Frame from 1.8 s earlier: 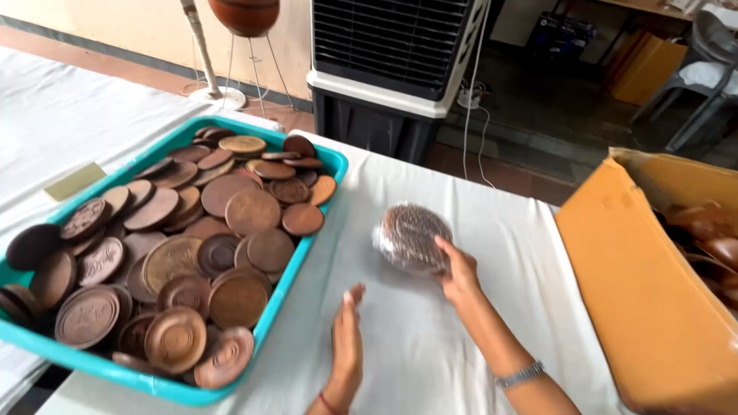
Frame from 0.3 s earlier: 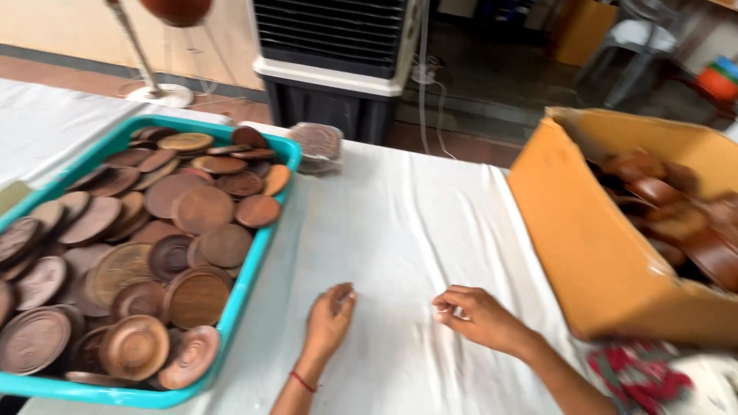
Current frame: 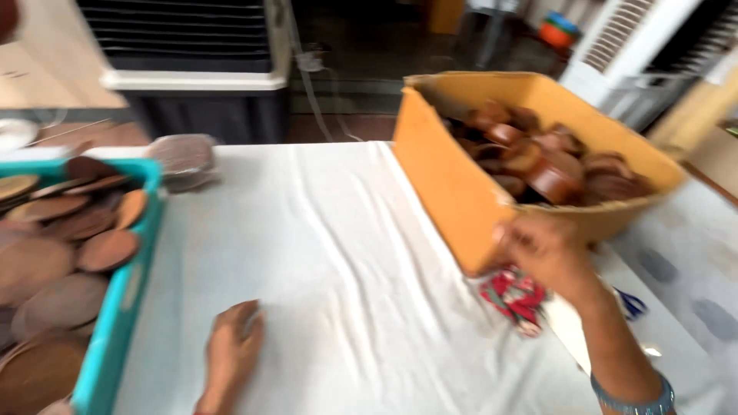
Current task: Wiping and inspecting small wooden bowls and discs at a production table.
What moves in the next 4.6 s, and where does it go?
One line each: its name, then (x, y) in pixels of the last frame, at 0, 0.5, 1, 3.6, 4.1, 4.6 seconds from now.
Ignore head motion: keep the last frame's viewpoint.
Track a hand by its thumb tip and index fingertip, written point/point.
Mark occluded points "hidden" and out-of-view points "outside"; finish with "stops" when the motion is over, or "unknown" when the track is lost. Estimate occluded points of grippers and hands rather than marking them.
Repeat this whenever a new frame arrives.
right hand: (503, 237)/(502, 228) (560, 177)/(569, 170) (549, 177)/(566, 151) (523, 157)/(521, 154) (522, 160)/(524, 162) (539, 131)/(542, 134)

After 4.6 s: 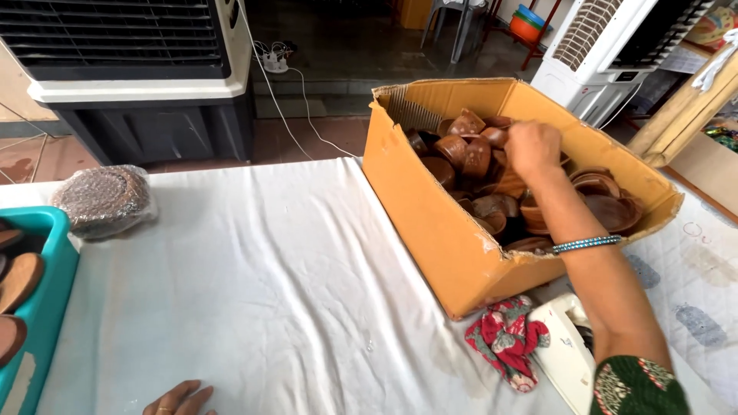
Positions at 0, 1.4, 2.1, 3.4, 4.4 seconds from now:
round polished wooden bowl: (511, 179) (520, 134) (229, 393) outside outside
red floral cloth: (506, 339) (506, 339) (506, 339) (326, 332) (422, 325)
left hand: (207, 407)/(208, 390) outside/(192, 391) (168, 408)/(169, 387) (170, 409)/(172, 381) outside/(310, 360)
right hand: (518, 147)/(521, 149) (546, 113)/(569, 93) (285, 329)/(290, 325) (338, 353)/(318, 316) (445, 283)/(441, 281)

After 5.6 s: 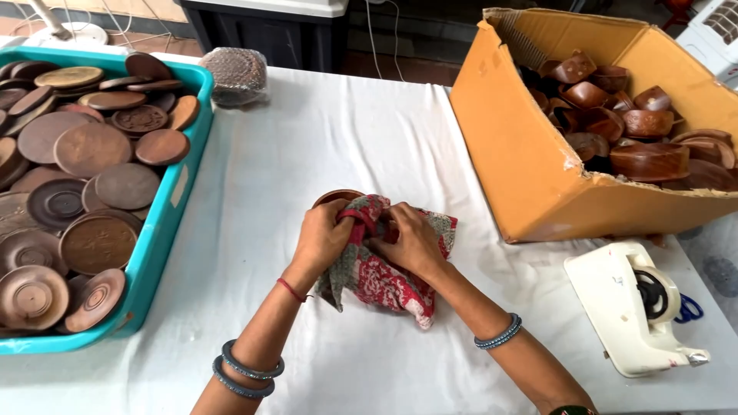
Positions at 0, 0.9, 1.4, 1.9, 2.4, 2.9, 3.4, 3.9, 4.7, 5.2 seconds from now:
red floral cloth: (386, 263) (407, 248) (384, 254) (362, 257) (363, 261) (451, 278) (457, 266) (490, 263) (429, 234) (396, 265)
left hand: (349, 213)/(353, 204) (369, 190)/(386, 177) (325, 199)/(344, 196) (305, 200)/(313, 198) (311, 213)/(329, 207) (398, 233)/(389, 238) (374, 213)/(379, 223) (388, 219)/(393, 226) (436, 255)/(421, 208) (383, 238)/(390, 210)
right hand: (370, 241)/(383, 218) (360, 303)/(365, 286) (447, 267)/(462, 225) (440, 264)/(437, 253) (441, 253)/(438, 246) (502, 257)/(517, 250) (551, 265)/(554, 245) (599, 267)/(611, 258) (468, 226)/(452, 200) (428, 273)/(411, 257)

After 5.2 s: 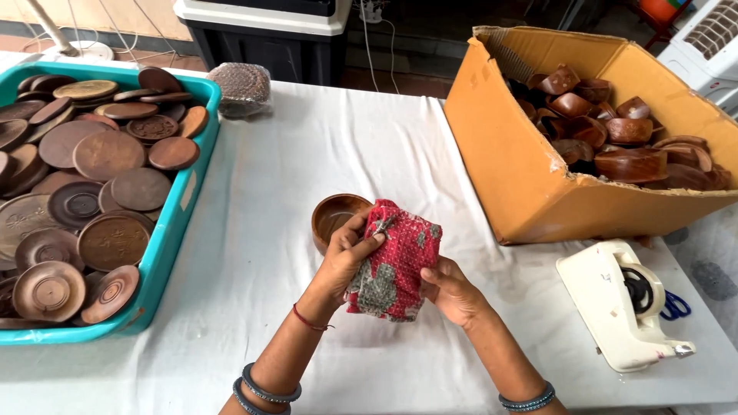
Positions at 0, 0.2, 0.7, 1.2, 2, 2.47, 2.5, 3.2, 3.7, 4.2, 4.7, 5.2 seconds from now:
round polished wooden bowl: (339, 220) (339, 220) (339, 220) (339, 220) (318, 231) (317, 217) (315, 217) (324, 217) (332, 218) (341, 215) (336, 221) (334, 227)
red floral cloth: (394, 261) (396, 264) (395, 272) (420, 240) (347, 212) (340, 204) (336, 205) (358, 207) (329, 248) (345, 236) (339, 254) (339, 246)
left hand: (382, 235)/(388, 210) (371, 239)/(375, 220) (361, 263)/(370, 236) (328, 236)/(331, 223) (280, 232)/(292, 230) (316, 227)/(302, 212) (318, 225)/(301, 206) (326, 217)/(322, 195) (321, 215)/(321, 195) (337, 227)/(315, 196) (327, 224)/(315, 196) (324, 226)/(318, 202)
right hand: (424, 271)/(408, 257) (431, 262)/(417, 252) (444, 246)/(431, 237) (439, 233)/(432, 223) (318, 261)/(328, 234) (317, 237)/(321, 234) (318, 233)/(317, 231) (334, 236)/(337, 218) (322, 253)/(321, 228) (333, 249)/(334, 237) (332, 259)/(331, 243) (343, 266)/(333, 255)

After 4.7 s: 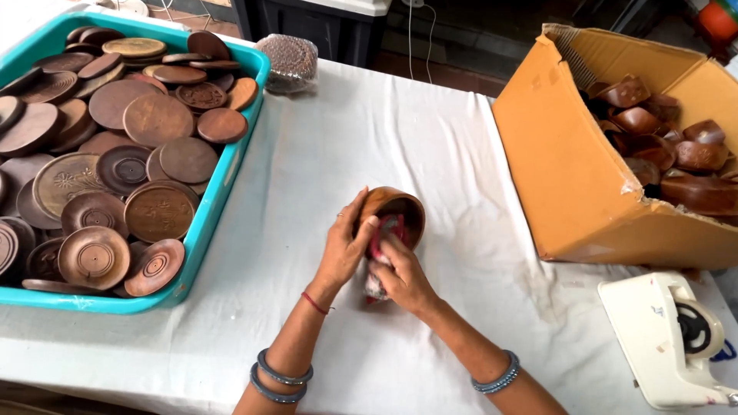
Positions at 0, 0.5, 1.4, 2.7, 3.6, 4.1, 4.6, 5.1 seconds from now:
round polished wooden bowl: (392, 219) (391, 226) (397, 224) (402, 230) (397, 219) (402, 235) (417, 225) (416, 219)
red floral cloth: (384, 251) (383, 243) (398, 245) (407, 232) (478, 253) (417, 206) (423, 194) (418, 244)
left hand: (378, 220)/(366, 188) (375, 222)/(370, 196) (384, 221)/(370, 193) (390, 231)/(379, 203) (414, 255)/(410, 247) (390, 223)/(403, 221) (404, 237)/(406, 244) (421, 273)/(428, 242)
right hand: (376, 256)/(376, 239) (386, 264)/(376, 252) (392, 274)/(388, 258) (414, 243)/(411, 234) (494, 241)/(489, 233) (397, 231)/(407, 199) (420, 183)/(411, 195) (400, 283)/(403, 244)

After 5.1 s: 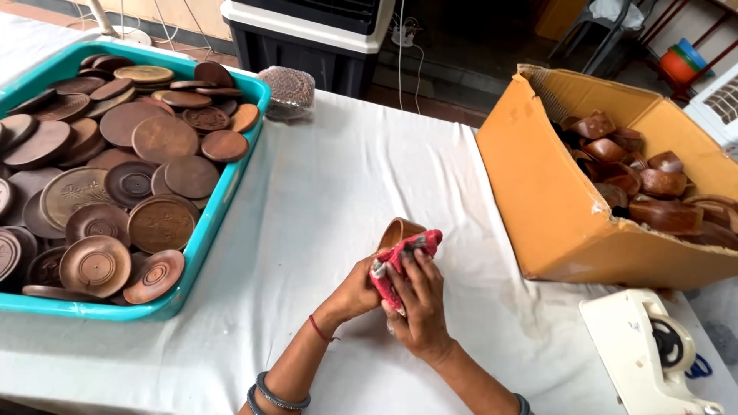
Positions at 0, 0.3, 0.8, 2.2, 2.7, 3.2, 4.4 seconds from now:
round polished wooden bowl: (399, 239) (383, 263) (399, 261) (392, 270) (376, 243) (393, 255) (351, 240)
red floral cloth: (401, 263) (391, 231) (401, 225) (408, 231) (380, 234) (390, 222) (382, 238)
left hand: (405, 292)/(411, 261) (385, 289)/(386, 281) (388, 305)/(381, 294) (380, 313)/(401, 268) (373, 277)/(377, 271) (386, 297)/(366, 288) (337, 228)/(345, 233)
right hand: (384, 301)/(388, 263) (373, 256)/(378, 227) (399, 209)/(387, 223) (413, 231)/(399, 226) (366, 263)/(364, 228) (387, 208)/(379, 220) (377, 239)/(379, 222)

